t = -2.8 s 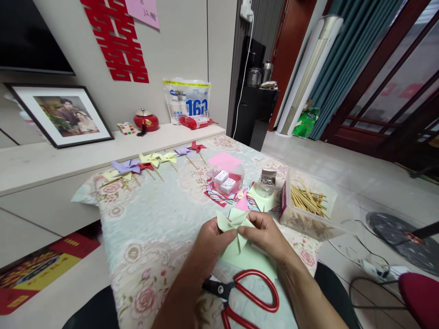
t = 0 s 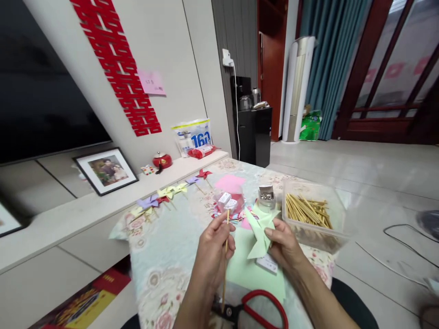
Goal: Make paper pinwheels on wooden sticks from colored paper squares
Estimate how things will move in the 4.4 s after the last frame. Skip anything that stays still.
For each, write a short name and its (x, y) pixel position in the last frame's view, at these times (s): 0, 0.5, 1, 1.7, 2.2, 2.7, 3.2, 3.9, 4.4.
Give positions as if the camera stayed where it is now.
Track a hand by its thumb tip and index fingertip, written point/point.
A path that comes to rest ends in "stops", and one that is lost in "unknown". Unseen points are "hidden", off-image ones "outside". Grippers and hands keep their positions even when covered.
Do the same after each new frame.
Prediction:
light green paper pinwheel: (261, 229) (245, 250) (254, 259) (252, 263) (252, 264) (255, 266) (255, 266) (252, 262) (252, 262)
wooden stick: (226, 256) (235, 237) (249, 247) (251, 248) (251, 248) (251, 250) (253, 250) (253, 246) (252, 247)
left hand: (234, 221)/(230, 211) (242, 239)/(244, 229) (251, 257)/(253, 241) (251, 262)/(254, 251) (249, 261)/(255, 251) (246, 259)/(253, 249) (243, 259)/(253, 247) (247, 260)/(254, 250) (247, 259)/(253, 248)
right hand: (264, 232)/(258, 224) (251, 255)/(247, 253) (260, 253)/(251, 254) (259, 255)/(249, 252) (258, 262)/(250, 255) (259, 262)/(253, 258) (259, 261)/(253, 259) (259, 257)/(251, 254) (260, 258)/(251, 255)

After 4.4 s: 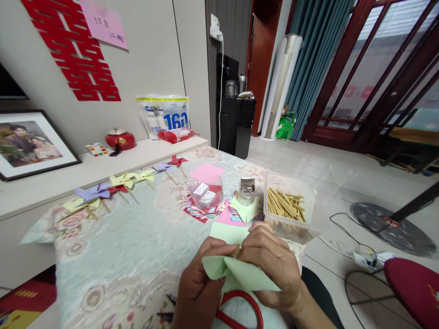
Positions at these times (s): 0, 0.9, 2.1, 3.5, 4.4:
light green paper pinwheel: (235, 272) (236, 268) (236, 268) (238, 273) (242, 279)
wooden stick: (236, 252) (236, 250) (235, 251) (200, 261) (197, 263)
left hand: (228, 267)/(236, 253) (230, 267)/(238, 250) (227, 265)/(236, 248) (215, 268)/(232, 253) (213, 273)/(231, 259)
right hand: (247, 268)/(236, 265) (248, 265)/(236, 261) (245, 270)/(236, 262) (247, 264)/(238, 260) (252, 283)/(236, 263)

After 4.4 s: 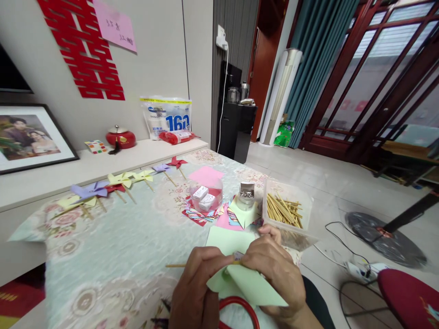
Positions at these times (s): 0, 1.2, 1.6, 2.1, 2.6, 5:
light green paper pinwheel: (244, 282) (247, 285) (245, 282) (231, 252) (214, 228) (196, 231)
left hand: (214, 276)/(232, 262) (214, 284)/(236, 267) (217, 283)/(236, 266) (225, 266)/(231, 266) (229, 232)/(227, 226) unknown
right hand: (255, 286)/(239, 266) (255, 288)/(239, 269) (251, 276)/(240, 272) (239, 251)/(236, 255) unknown

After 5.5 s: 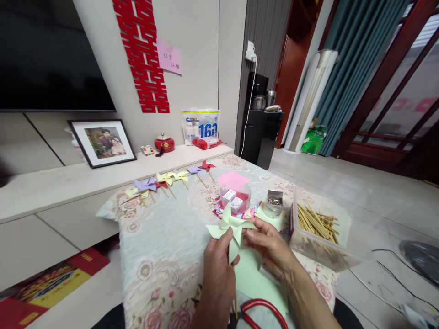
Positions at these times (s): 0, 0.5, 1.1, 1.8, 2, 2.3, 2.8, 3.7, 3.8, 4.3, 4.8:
light green paper pinwheel: (230, 227) (234, 227) (237, 228) (217, 216) (228, 208) (231, 209) (226, 214) (237, 220) (237, 222) stops
wooden stick: (235, 283) (238, 294) (237, 274) (236, 254) (245, 247) (249, 246) (247, 252) (260, 232) stops
left hand: (234, 233)/(234, 233) (243, 235)/(237, 228) (247, 232)/(239, 230) (236, 230)/(228, 222) (233, 227)/(209, 212) (229, 228)/(219, 221) (227, 228)/(224, 227) (229, 233)/(227, 218) (230, 234)/(230, 223) (231, 236)/(231, 235) (233, 234)/(230, 231)
right hand: (246, 233)/(241, 225) (245, 231)/(242, 224) (245, 233)/(243, 226) (232, 266)/(238, 268) (238, 256)/(246, 260) (244, 255)/(252, 262) (242, 263)/(251, 269) (272, 236)/(277, 251) (276, 237)/(278, 250) (279, 238)/(274, 246) (277, 239)/(273, 247)

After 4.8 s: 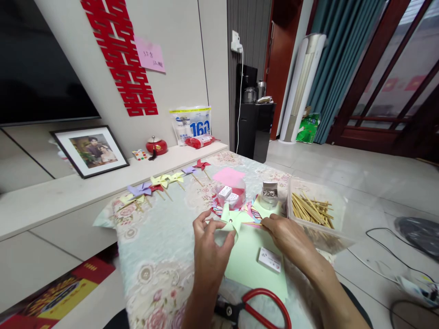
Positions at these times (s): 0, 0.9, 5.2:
light green paper pinwheel: (232, 220) (209, 207) (177, 174)
wooden stick: (256, 226) (233, 232) (188, 184)
left hand: (228, 230)/(226, 227) (236, 226)/(239, 236) unknown
right hand: (273, 229)/(269, 238) (240, 239)/(242, 251) (190, 189)/(193, 185)

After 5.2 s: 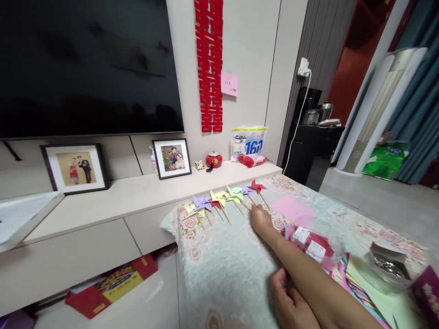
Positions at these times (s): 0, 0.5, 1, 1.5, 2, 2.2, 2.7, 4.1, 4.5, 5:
clear tub with box of pins: (385, 267) (385, 267) (385, 267) (385, 267) (383, 262) (379, 258) (374, 253) (374, 253) (377, 250) (373, 252)
right hand: (250, 215)/(253, 210) (244, 219)/(241, 215) outside outside (424, 278)/(414, 280) (413, 277)/(401, 275) (401, 271)/(389, 264) (401, 277)/(390, 271) (407, 275)/(391, 269) (398, 275)/(386, 269)

